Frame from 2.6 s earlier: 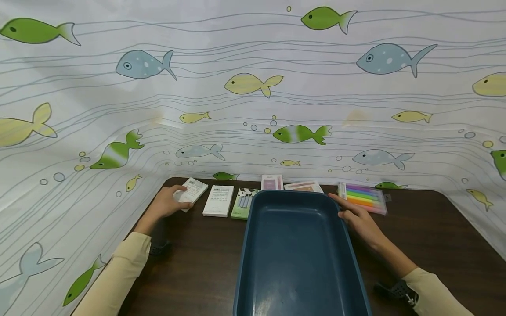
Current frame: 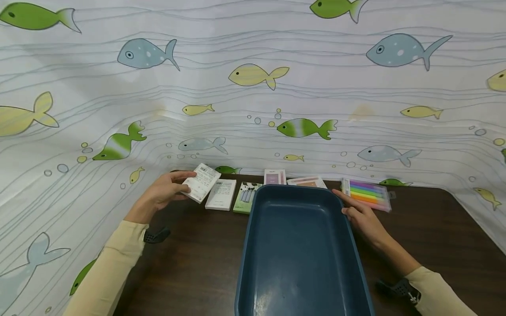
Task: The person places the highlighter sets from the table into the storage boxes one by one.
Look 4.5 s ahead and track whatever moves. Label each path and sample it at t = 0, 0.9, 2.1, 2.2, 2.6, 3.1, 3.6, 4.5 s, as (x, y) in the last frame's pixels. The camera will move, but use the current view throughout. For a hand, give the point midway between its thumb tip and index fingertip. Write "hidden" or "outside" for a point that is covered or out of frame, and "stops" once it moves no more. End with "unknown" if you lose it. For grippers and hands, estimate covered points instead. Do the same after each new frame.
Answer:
white highlighter box with printed back: (202, 183) (207, 184) (220, 185) (221, 185) (223, 186) (225, 187) (232, 189) (236, 193)
left hand: (187, 183) (193, 185) (206, 186) (206, 185) (207, 187) (209, 188) (216, 190) (221, 193)

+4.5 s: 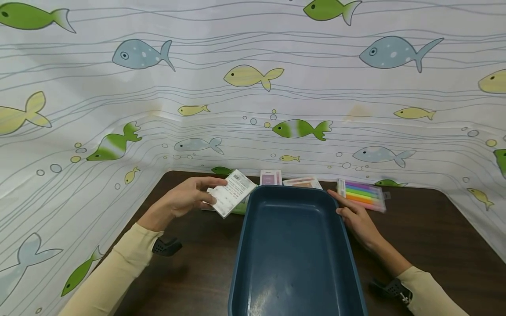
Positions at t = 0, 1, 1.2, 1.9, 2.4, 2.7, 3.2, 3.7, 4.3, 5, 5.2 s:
white highlighter box with printed back: (232, 193) (240, 200) (242, 200) (248, 204) (253, 206) (257, 206) (264, 207) (273, 209) (283, 223) stops
left hand: (216, 194) (225, 199) (227, 200) (232, 204) (238, 205) (241, 206) (249, 206) (258, 208) (259, 192) (254, 189) (251, 189)

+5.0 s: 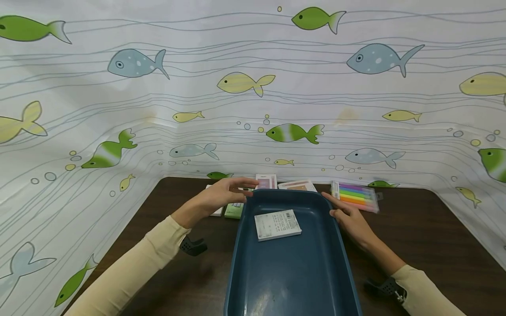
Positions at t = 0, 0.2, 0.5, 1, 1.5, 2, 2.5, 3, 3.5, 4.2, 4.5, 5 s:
left hand: (248, 192) (246, 192) (242, 193) (234, 190) (230, 191) (227, 191) (221, 190) (216, 190) (205, 188) (200, 192) (206, 198) (209, 204)

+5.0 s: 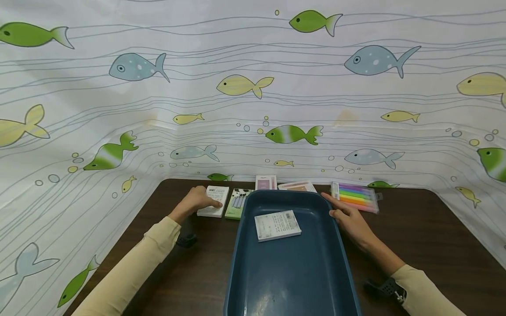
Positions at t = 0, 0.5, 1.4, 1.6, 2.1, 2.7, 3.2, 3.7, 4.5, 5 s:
left hand: (210, 205) (210, 197) (204, 195) (202, 195) (203, 192) (206, 190) (206, 189) (208, 188) (211, 188) (214, 189)

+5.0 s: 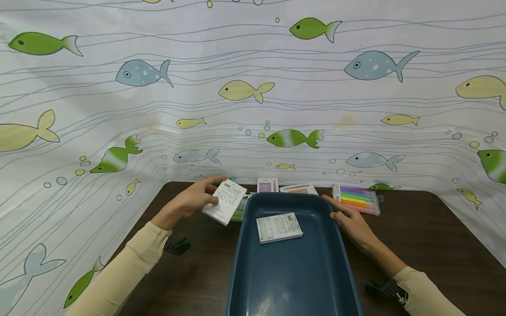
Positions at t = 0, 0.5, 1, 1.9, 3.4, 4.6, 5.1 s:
white highlighter box with printed back: (225, 202) (229, 202) (233, 203) (251, 207) (276, 228) stops
left hand: (217, 191) (221, 191) (226, 192) (245, 195) (260, 193) (261, 196) (255, 194)

